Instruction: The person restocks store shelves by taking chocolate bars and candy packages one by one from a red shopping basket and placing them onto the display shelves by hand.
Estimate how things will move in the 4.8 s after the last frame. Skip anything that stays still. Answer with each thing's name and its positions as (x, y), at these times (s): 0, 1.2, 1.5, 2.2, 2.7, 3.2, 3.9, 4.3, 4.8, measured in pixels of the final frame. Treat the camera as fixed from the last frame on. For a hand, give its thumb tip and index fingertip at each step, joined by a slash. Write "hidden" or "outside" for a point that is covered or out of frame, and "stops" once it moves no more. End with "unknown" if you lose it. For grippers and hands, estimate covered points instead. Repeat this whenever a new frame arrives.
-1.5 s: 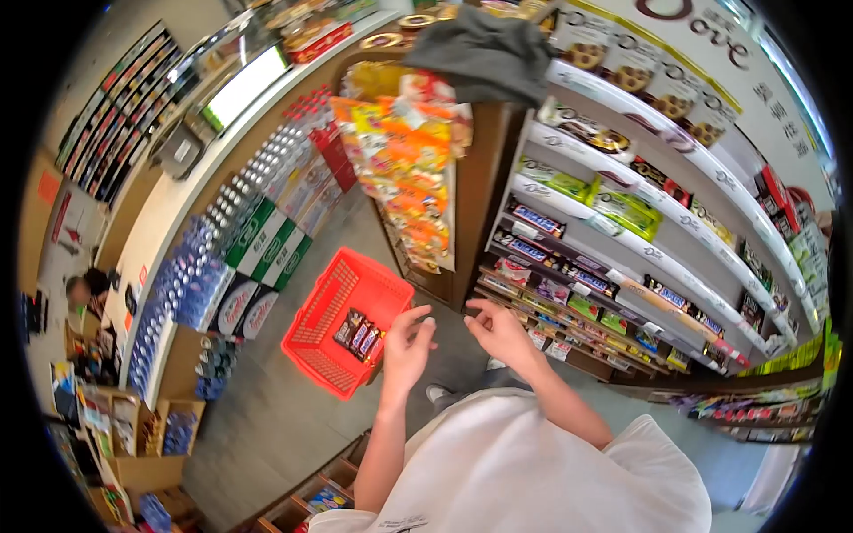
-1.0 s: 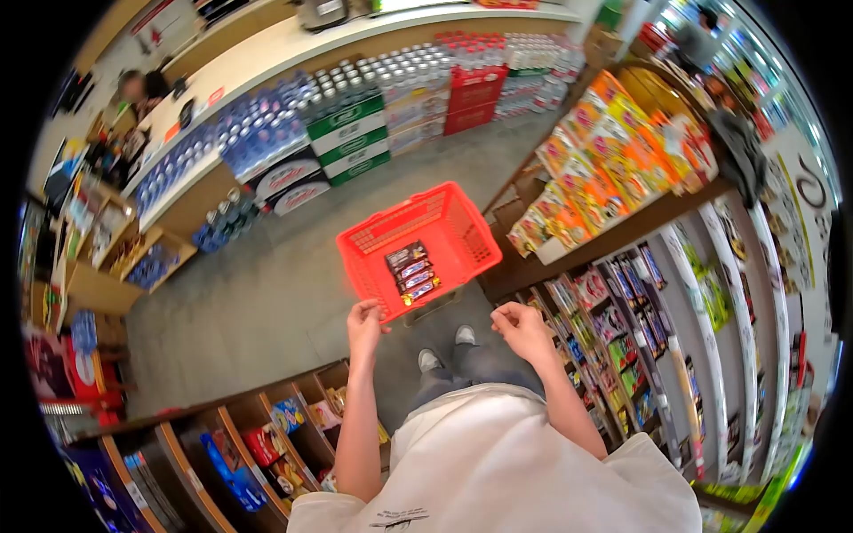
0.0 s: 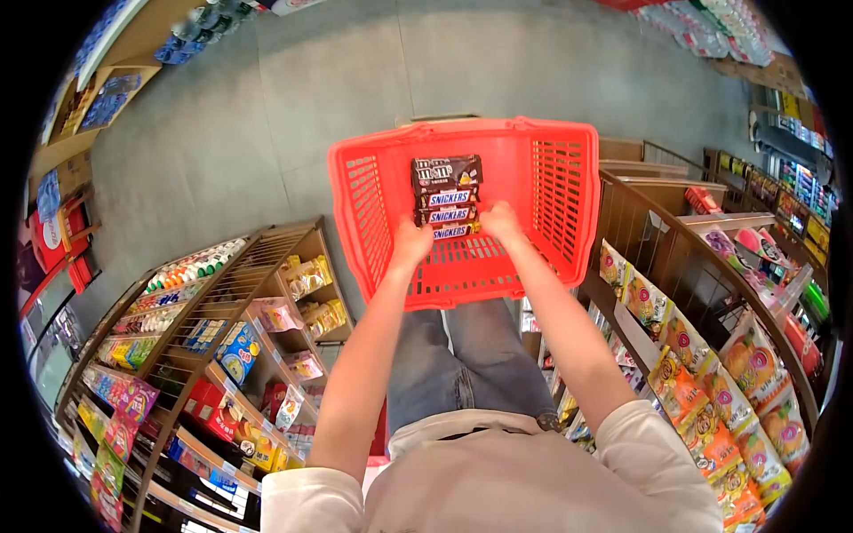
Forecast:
brown Snickers bar: (448, 215) (454, 242) (430, 350) (542, 483) (594, 482) (648, 462) (677, 436) (681, 439) (688, 436)
left hand: (425, 223)/(416, 216) (416, 260)/(412, 236) (370, 372)/(371, 340) (517, 493)/(528, 480) (592, 488)/(597, 479) (641, 481)/(656, 468) (675, 452)/(692, 445) (660, 461)/(681, 463) (551, 494)/(558, 488)
right hand: (481, 214)/(484, 210) (499, 242)/(499, 239) (478, 360)/(483, 341) (560, 498)/(560, 488) (590, 501)/(594, 491) (623, 487)/(642, 466) (656, 474)/(669, 444) (654, 474)/(669, 447) (608, 480)/(606, 466)

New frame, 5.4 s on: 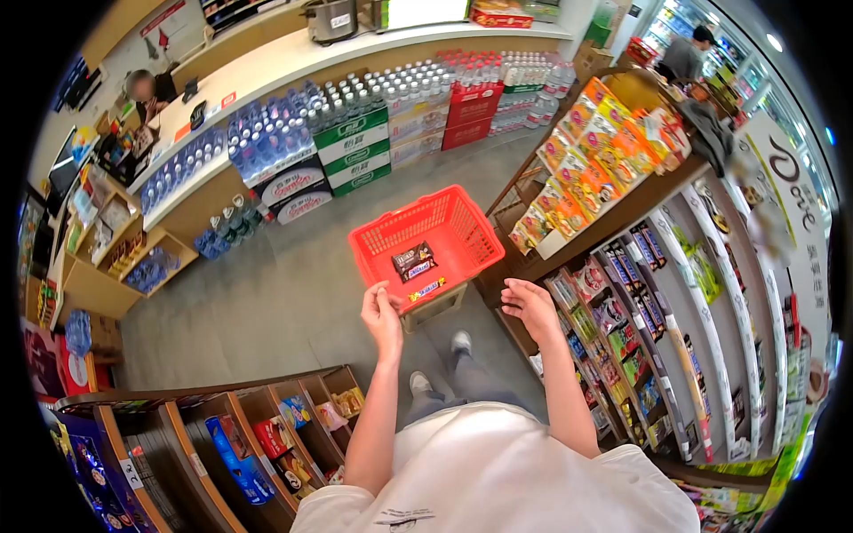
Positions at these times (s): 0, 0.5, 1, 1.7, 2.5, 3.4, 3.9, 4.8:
brown Snickers bar: (418, 269) (418, 269) (418, 269) (418, 274) (422, 283) (431, 291) (533, 301) (659, 321)
left hand: (380, 289)/(388, 285) (398, 276)/(400, 280) (401, 279)/(398, 280) (413, 283)/(414, 283) (407, 290)/(407, 290) (422, 304)/(414, 297) (495, 296)/(508, 304) (643, 328)/(642, 298)
right hand: (514, 282)/(508, 284) (452, 247)/(451, 252) (443, 269)/(445, 268) (432, 274)/(427, 272) (432, 278)/(435, 276) (456, 272)/(454, 277) (567, 291)/(560, 291) (662, 356)/(665, 339)

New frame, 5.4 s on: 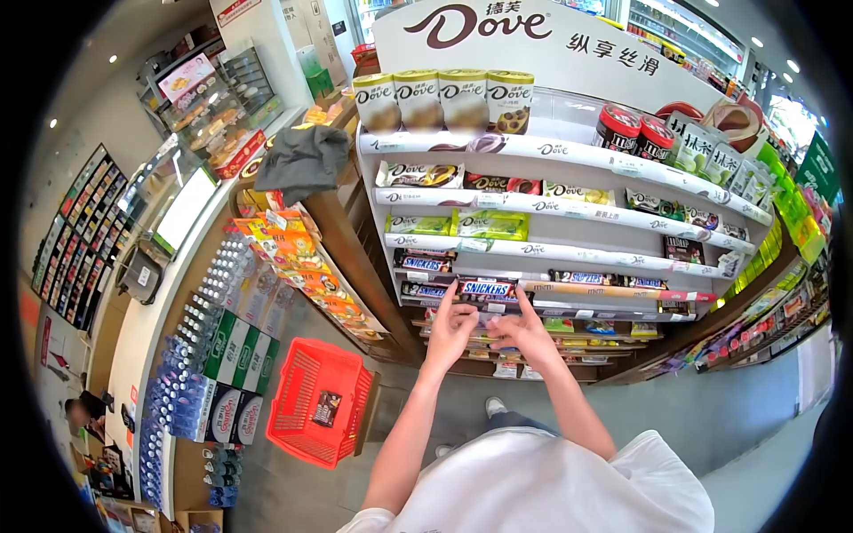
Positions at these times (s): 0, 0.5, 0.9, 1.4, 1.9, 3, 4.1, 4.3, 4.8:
brown Snickers bar: (486, 289) (486, 263) stops
left hand: (475, 315)/(454, 284) (483, 280)/(458, 261) (481, 289)/(468, 260) (470, 283)/(465, 251) (394, 352)/(398, 351) (298, 456)/(304, 451) (344, 432)/(352, 435) (347, 430)/(352, 433) (346, 421)/(340, 418)
right hand: (498, 320)/(520, 290) (492, 289)/(515, 267) (491, 293)/(512, 261) (491, 293)/(508, 261) (443, 341)/(453, 352) (327, 405)/(326, 408) (360, 404)/(363, 404) (355, 405)/(359, 406) (345, 416)/(348, 413)

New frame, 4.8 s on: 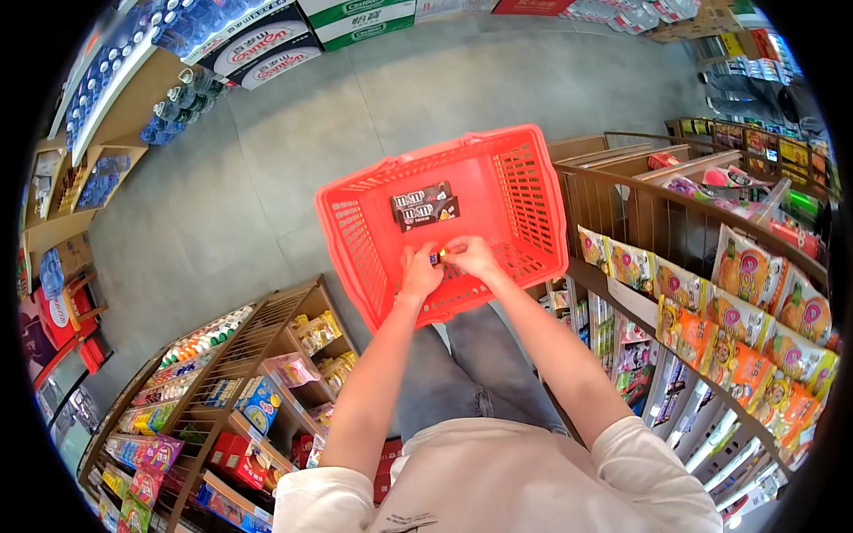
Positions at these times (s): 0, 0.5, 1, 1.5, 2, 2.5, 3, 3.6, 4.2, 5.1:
yellow Snickers bar: (439, 257) (435, 282) (527, 444) (595, 502) (669, 461) (698, 428) stops
left hand: (440, 264)/(433, 246) (414, 281)/(408, 283) (501, 462)/(509, 437) (598, 508)/(614, 493) (671, 458)/(678, 445) (702, 428)/(712, 414) (680, 454)/(697, 448) (486, 453)/(487, 442) (398, 357)/(399, 348) (411, 221)/(395, 221)
right hand: (444, 257)/(447, 249) (473, 291)/(479, 269) (550, 461)/(544, 447) (610, 506)/(625, 484) (667, 475)/(669, 466) (679, 451)/(687, 430) (679, 457)/(686, 439) (593, 455)/(593, 441) (526, 372)/(525, 356) (455, 219)/(460, 204)

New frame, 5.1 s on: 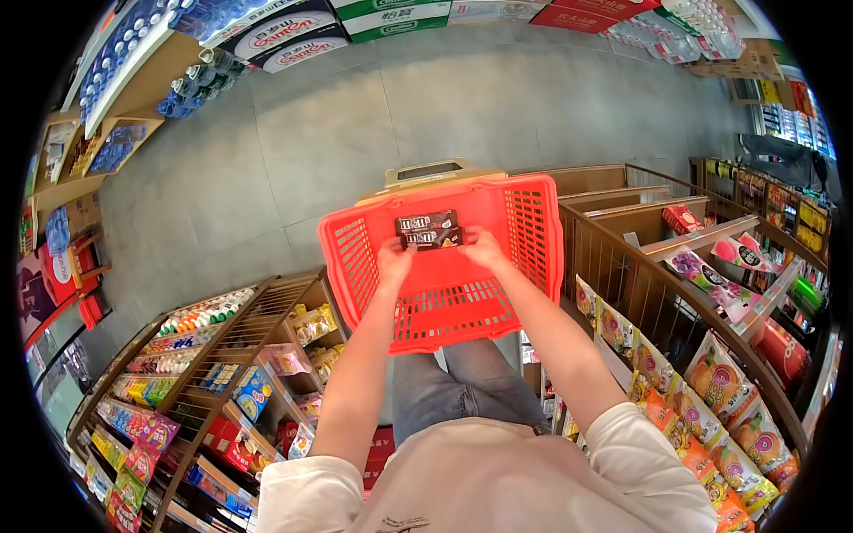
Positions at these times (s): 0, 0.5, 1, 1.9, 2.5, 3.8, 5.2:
dark brown M&M's packet: (433, 239) (434, 268) (432, 333) (560, 501) (576, 512) (588, 507) (588, 507)
left hand: (414, 244)/(399, 240) (410, 274)/(407, 269) (382, 347)/(385, 337) (538, 527)/(550, 516) (567, 532)/(577, 522) outside/(581, 532) (389, 452)/(399, 451)
right hand: (458, 246)/(466, 231) (459, 268)/(466, 263) (473, 346)/(480, 340) (562, 525)/(571, 513) (571, 531)/(577, 522) (567, 530)/(571, 529) (496, 482)/(497, 475)

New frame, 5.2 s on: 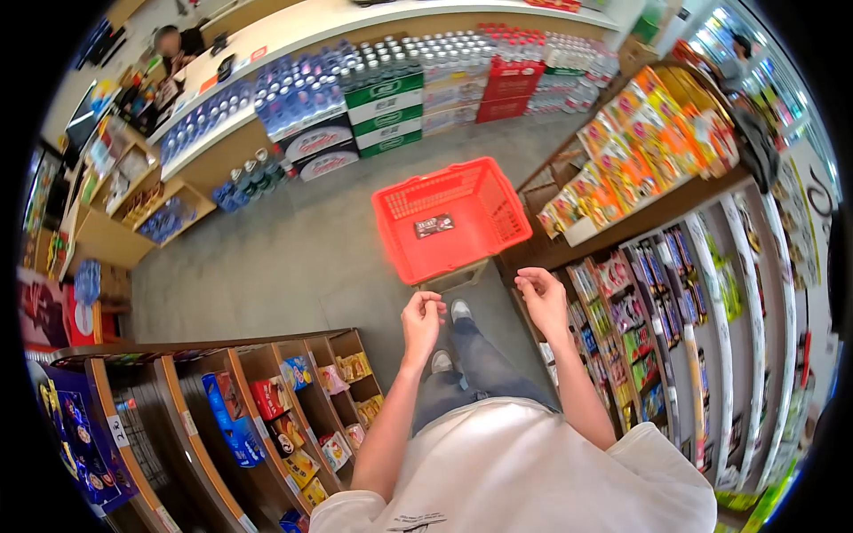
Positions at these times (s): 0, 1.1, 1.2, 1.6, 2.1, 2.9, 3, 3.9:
brown M&M's packet: (433, 225) (433, 223) (434, 226) (438, 228) (442, 248) (609, 367) (627, 392) (712, 469)
left hand: (431, 299)/(439, 297) (420, 233)/(410, 235) (420, 233)/(412, 237) (424, 227)/(423, 234) (420, 250)/(427, 248) (588, 365)/(587, 359) (610, 386)/(607, 376) (709, 459)/(711, 448)
right hand: (525, 281)/(521, 275) (449, 220)/(453, 220) (449, 224)/(453, 225) (452, 225)/(458, 228) (467, 237)/(471, 240) (630, 376)/(627, 372) (642, 405)/(639, 400) (702, 479)/(709, 479)

